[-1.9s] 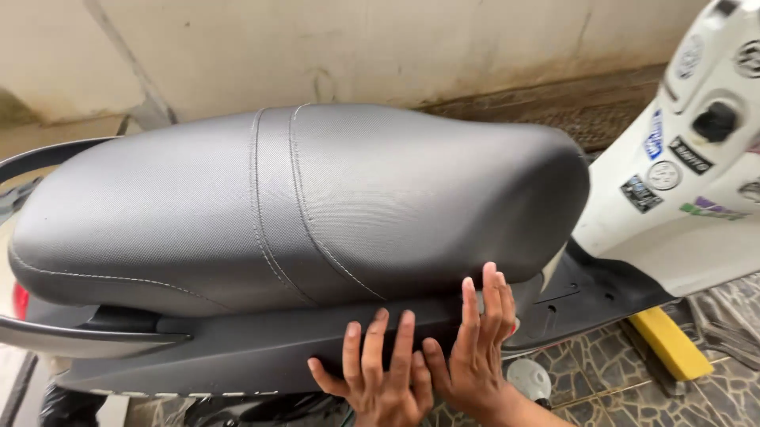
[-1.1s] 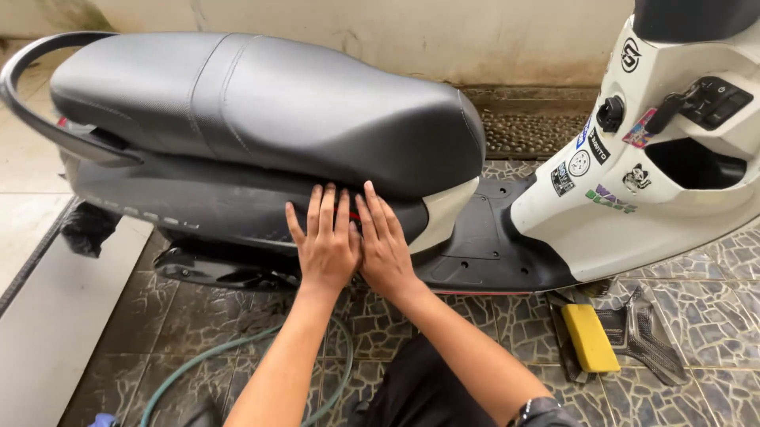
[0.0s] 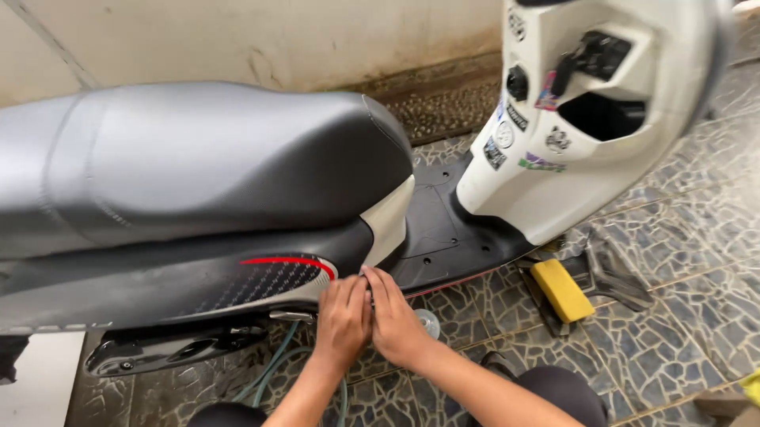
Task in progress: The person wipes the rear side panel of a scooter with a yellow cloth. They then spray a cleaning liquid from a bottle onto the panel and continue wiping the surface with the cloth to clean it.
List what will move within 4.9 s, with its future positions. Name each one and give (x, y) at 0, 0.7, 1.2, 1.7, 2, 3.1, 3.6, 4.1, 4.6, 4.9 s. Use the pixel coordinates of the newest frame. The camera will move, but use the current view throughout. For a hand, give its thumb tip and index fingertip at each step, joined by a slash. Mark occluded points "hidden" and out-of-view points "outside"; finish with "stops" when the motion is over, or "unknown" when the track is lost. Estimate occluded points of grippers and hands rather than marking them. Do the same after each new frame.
left hand: (369, 294)/(366, 276) (368, 306)/(352, 281) (369, 310)/(365, 282) (360, 321)/(360, 290) (327, 350)/(321, 318) (490, 422)/(500, 382) outside outside outside outside
right hand: (367, 305)/(365, 269) (377, 310)/(381, 267) (374, 313)/(372, 272) (364, 322)/(370, 288) (332, 349)/(343, 309) (487, 409)/(520, 382) outside outside outside outside

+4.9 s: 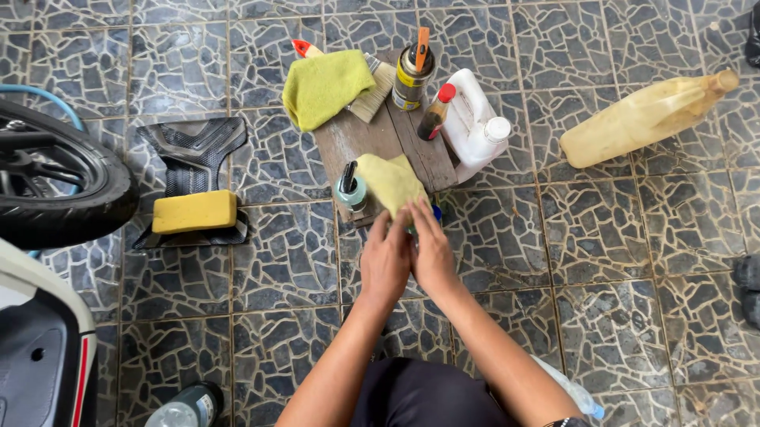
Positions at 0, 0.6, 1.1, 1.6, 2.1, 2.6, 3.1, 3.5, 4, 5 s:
pale yellow cloth: (393, 185) (352, 226) (203, 404) outside outside outside outside outside outside outside
left hand: (407, 234)/(405, 211) (362, 274)/(359, 259) outside outside outside unknown
right hand: (408, 232)/(406, 200) (363, 277)/(358, 245) outside outside outside unknown

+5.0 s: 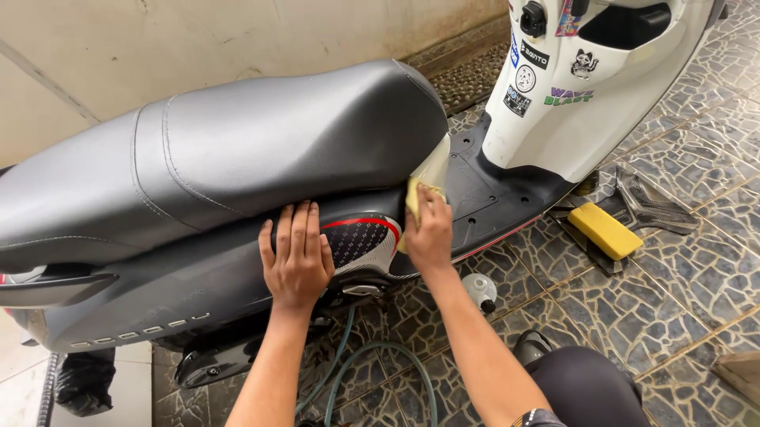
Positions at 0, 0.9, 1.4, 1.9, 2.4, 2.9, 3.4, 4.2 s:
pale yellow cloth: (420, 202) (434, 186) (379, 209) (356, 222) (423, 187) (342, 239) (410, 203) (186, 267)
left hand: (322, 235)/(315, 202) (322, 233)/(314, 199) (304, 234)/(304, 200) (300, 238)/(301, 202) (319, 234)/(305, 200) (326, 231)/(305, 201) (301, 237)/(300, 202) (182, 324)/(158, 295)
right hand: (408, 204)/(416, 186) (427, 194)/(430, 174) (379, 223)/(369, 206) (337, 240)/(339, 213) (410, 199)/(413, 174) (338, 256)/(324, 235) (396, 216)/(407, 192) (166, 300)/(137, 273)

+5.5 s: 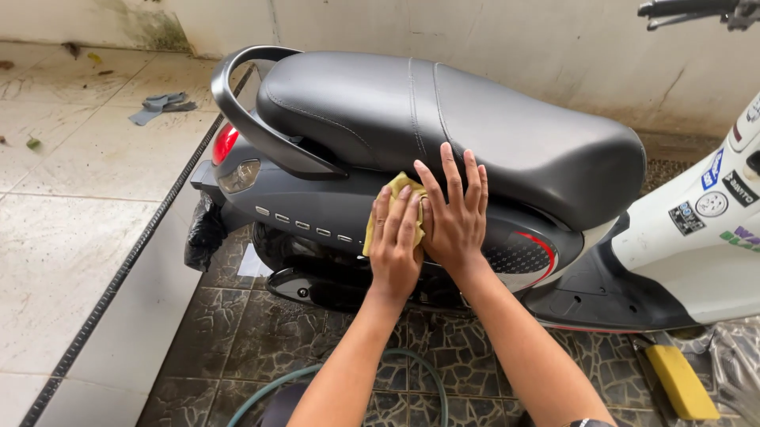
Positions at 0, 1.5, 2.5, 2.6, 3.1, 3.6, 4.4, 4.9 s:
pale yellow cloth: (398, 211) (340, 205) (350, 196) (313, 187) (320, 209) (363, 220) (364, 212) (353, 210)
left hand: (419, 222)/(419, 192) (343, 219)/(345, 195) (362, 205)/(368, 183) (319, 198)/(316, 176) (325, 228)/(327, 200) (374, 239)/(373, 208) (383, 228)/(370, 198) (351, 225)/(360, 200)
right hand: (423, 198)/(417, 160) (411, 196)/(421, 159) (407, 206)/(416, 167) (419, 212)/(423, 174) (467, 244)/(486, 207) (471, 247)/(492, 211) (537, 256)/(575, 221) (534, 257)/(570, 218)

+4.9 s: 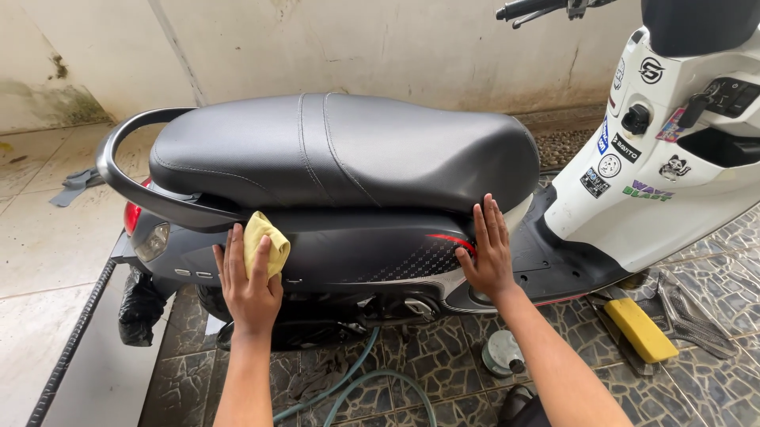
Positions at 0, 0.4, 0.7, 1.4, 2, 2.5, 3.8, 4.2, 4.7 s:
pale yellow cloth: (265, 246) (259, 243) (243, 248) (325, 249) (293, 256) (346, 247) (190, 235) (158, 237) (228, 278)
left hand: (266, 260)/(269, 235) (260, 261)/(262, 233) (245, 266)/(245, 239) (343, 270)/(348, 233) (309, 265)/(307, 236) (348, 296)/(356, 230) (187, 300)/(155, 269) (153, 306)/(123, 286) (178, 304)/(179, 279)
right hand: (453, 248)/(474, 205) (463, 250)/(477, 208) (470, 249)/(482, 206) (340, 276)/(353, 224) (442, 249)/(463, 208) (353, 305)/(363, 247) (163, 246)/(169, 222) (142, 270)/(143, 257) (210, 301)/(189, 291)

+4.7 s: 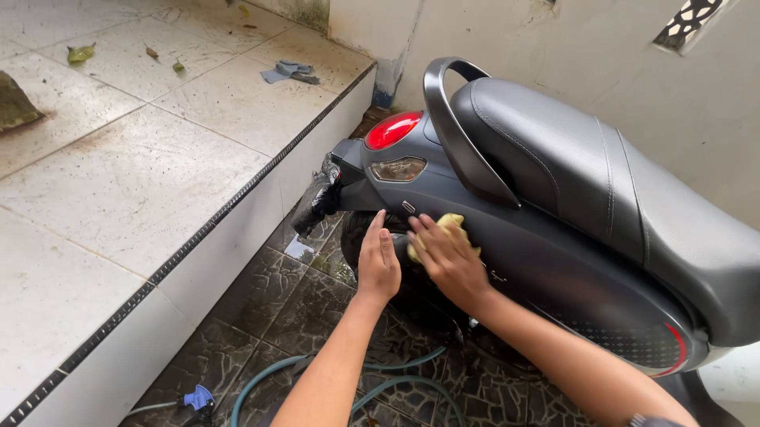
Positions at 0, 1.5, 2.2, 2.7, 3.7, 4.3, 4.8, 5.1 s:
pale yellow cloth: (444, 238) (543, 325) (672, 346) (696, 412) (692, 383) (602, 381) (561, 373) (526, 346)
left hand: (385, 232)/(385, 211) (536, 286)/(552, 253) (603, 333)/(610, 297) (634, 364)/(672, 349) (638, 361)/(673, 345) (590, 323)/(608, 295) (562, 333)/(589, 309) (548, 332)/(581, 316)
right hand: (415, 247)/(407, 229) (530, 340)/(521, 324) (633, 354)/(622, 336) (698, 411)/(722, 399) (714, 368)/(708, 355) (585, 368)/(626, 376) (555, 377)/(561, 367) (521, 352)/(527, 340)

